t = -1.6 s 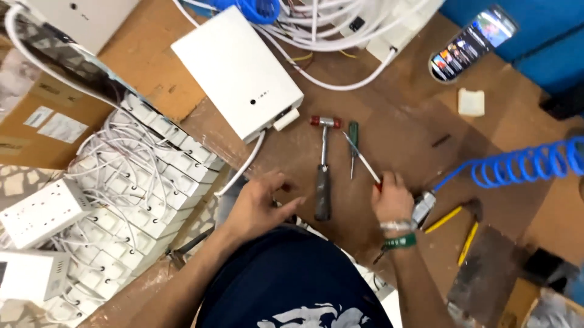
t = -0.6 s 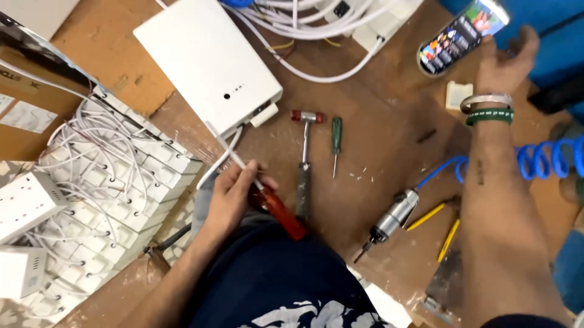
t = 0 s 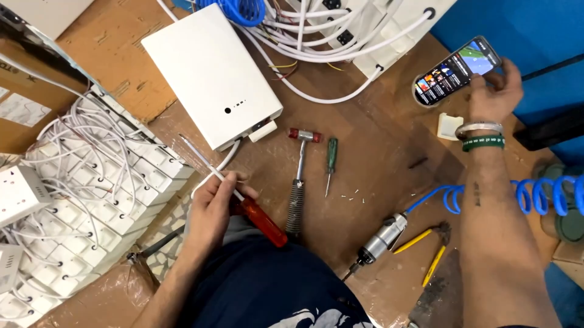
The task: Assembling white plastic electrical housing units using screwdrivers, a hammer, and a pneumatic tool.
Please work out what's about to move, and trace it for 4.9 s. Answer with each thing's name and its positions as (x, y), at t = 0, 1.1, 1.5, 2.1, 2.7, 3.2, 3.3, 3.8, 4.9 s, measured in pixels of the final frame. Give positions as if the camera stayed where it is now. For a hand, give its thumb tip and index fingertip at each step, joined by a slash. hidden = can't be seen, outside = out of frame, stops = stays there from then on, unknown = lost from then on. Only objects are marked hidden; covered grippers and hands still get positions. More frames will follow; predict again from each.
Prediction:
long red-handled screwdriver: (237, 194) (367, 218) (348, 175) (343, 170) (311, 179) (302, 222) (296, 221) (301, 227) (306, 188)
white electrical housing with cable: (212, 77) (212, 77) (212, 77) (212, 77) (212, 77) (212, 77) (212, 77) (212, 77) (240, 75)
left hand: (230, 176)/(247, 178) (321, 213)/(327, 201) (291, 192)/(294, 184) (268, 191)/(272, 186) (285, 210)/(286, 203) (224, 169)/(233, 165) (228, 171)/(238, 166) (239, 177)/(250, 173) (273, 137)/(266, 104)
right hand: (479, 79)/(502, 57) (345, 230)/(354, 243) (353, 194)/(358, 183) (348, 192)/(355, 184) (293, 210)/(300, 202) (315, 249)/(313, 227) (308, 248)/(309, 227) (312, 254)/(314, 232) (314, 204)/(312, 199)

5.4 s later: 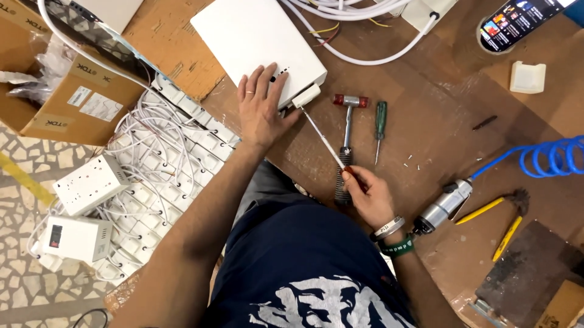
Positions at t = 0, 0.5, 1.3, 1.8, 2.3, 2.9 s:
left hand: (300, 112)/(287, 74) (300, 116)/(287, 75) (295, 132)/(287, 118) (300, 119)/(294, 105) (299, 120)/(292, 105) (309, 122)/(314, 124)
right hand: (346, 175)/(345, 170) (342, 170)/(340, 166) (340, 169)/(336, 165) (344, 165)/(336, 166) (342, 164)/(337, 163) (340, 159)/(333, 171)

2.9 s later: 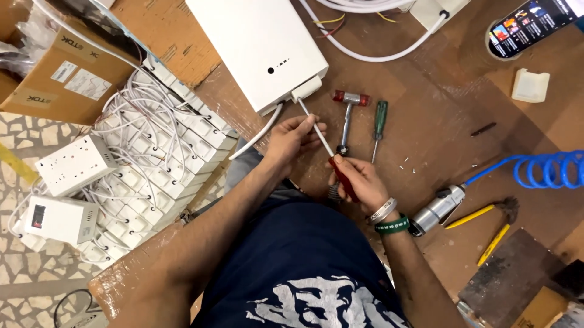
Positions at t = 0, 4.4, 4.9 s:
right hand: (340, 156)/(332, 167) (337, 156)/(323, 169) (327, 165)/(324, 166)

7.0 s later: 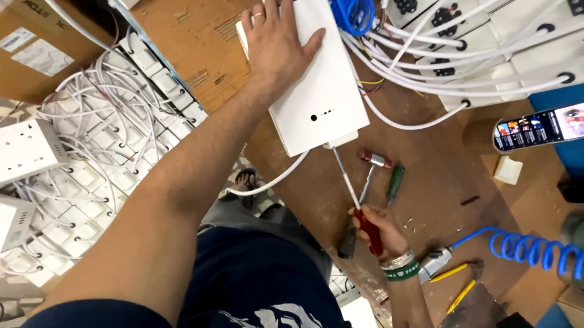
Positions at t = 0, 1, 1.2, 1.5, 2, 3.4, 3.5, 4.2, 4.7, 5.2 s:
long red-handled screwdriver: (356, 201) (397, 121) (325, 146) (356, 172) (337, 225) (344, 217) stops
white electrical housing with cable: (303, 77) (303, 71) (268, 75) (267, 81) (266, 76) (260, 79) stops
left hand: (321, 30)/outside (281, 16)/outside (213, 12)/(224, 15) (262, 60)/(229, 10) (304, 168)/(323, 132) (300, 169)/(321, 139) stops
right hand: (367, 212)/(353, 213) (338, 130)/(370, 140) (283, 161)/(323, 146) (309, 182)/(336, 177) (327, 254)/(343, 230) (353, 235)/(348, 239) (359, 231)/(345, 238) (356, 224)/(348, 232) stops

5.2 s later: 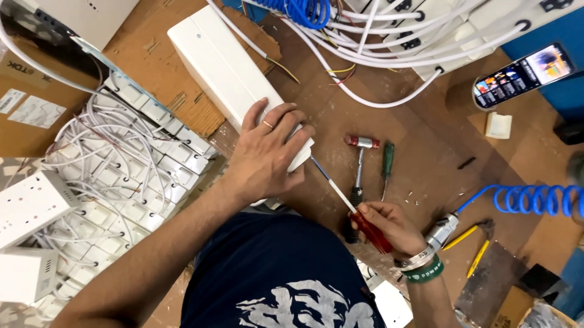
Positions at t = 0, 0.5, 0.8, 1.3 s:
long red-handled screwdriver: (349, 205) (350, 203) (347, 204) (364, 200)
white electrical housing with cable: (238, 87) (240, 90) (239, 88) (266, 70)
left hand: (295, 160)/(310, 132) (295, 163)/(311, 132) (295, 164)/(312, 133) (344, 145)/(332, 106)
right hand: (363, 205)/(355, 214) (359, 207)/(354, 211) (359, 201)/(354, 218) (366, 222)/(364, 202)

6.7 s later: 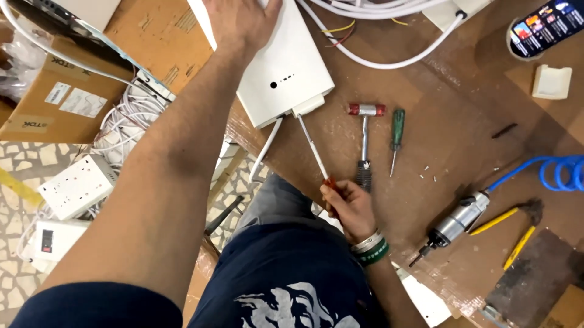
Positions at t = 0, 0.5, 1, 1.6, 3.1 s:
long red-handled screwdriver: (324, 172) (327, 169) (327, 162) (339, 155) (333, 157)
white electrical housing with cable: hidden (262, 47) (268, 40) (274, 31) (269, 36)
right hand: (328, 189)/(326, 189) (334, 183)/(335, 181) (334, 176)/(333, 172) (343, 172)/(345, 168) (337, 172)/(339, 169)

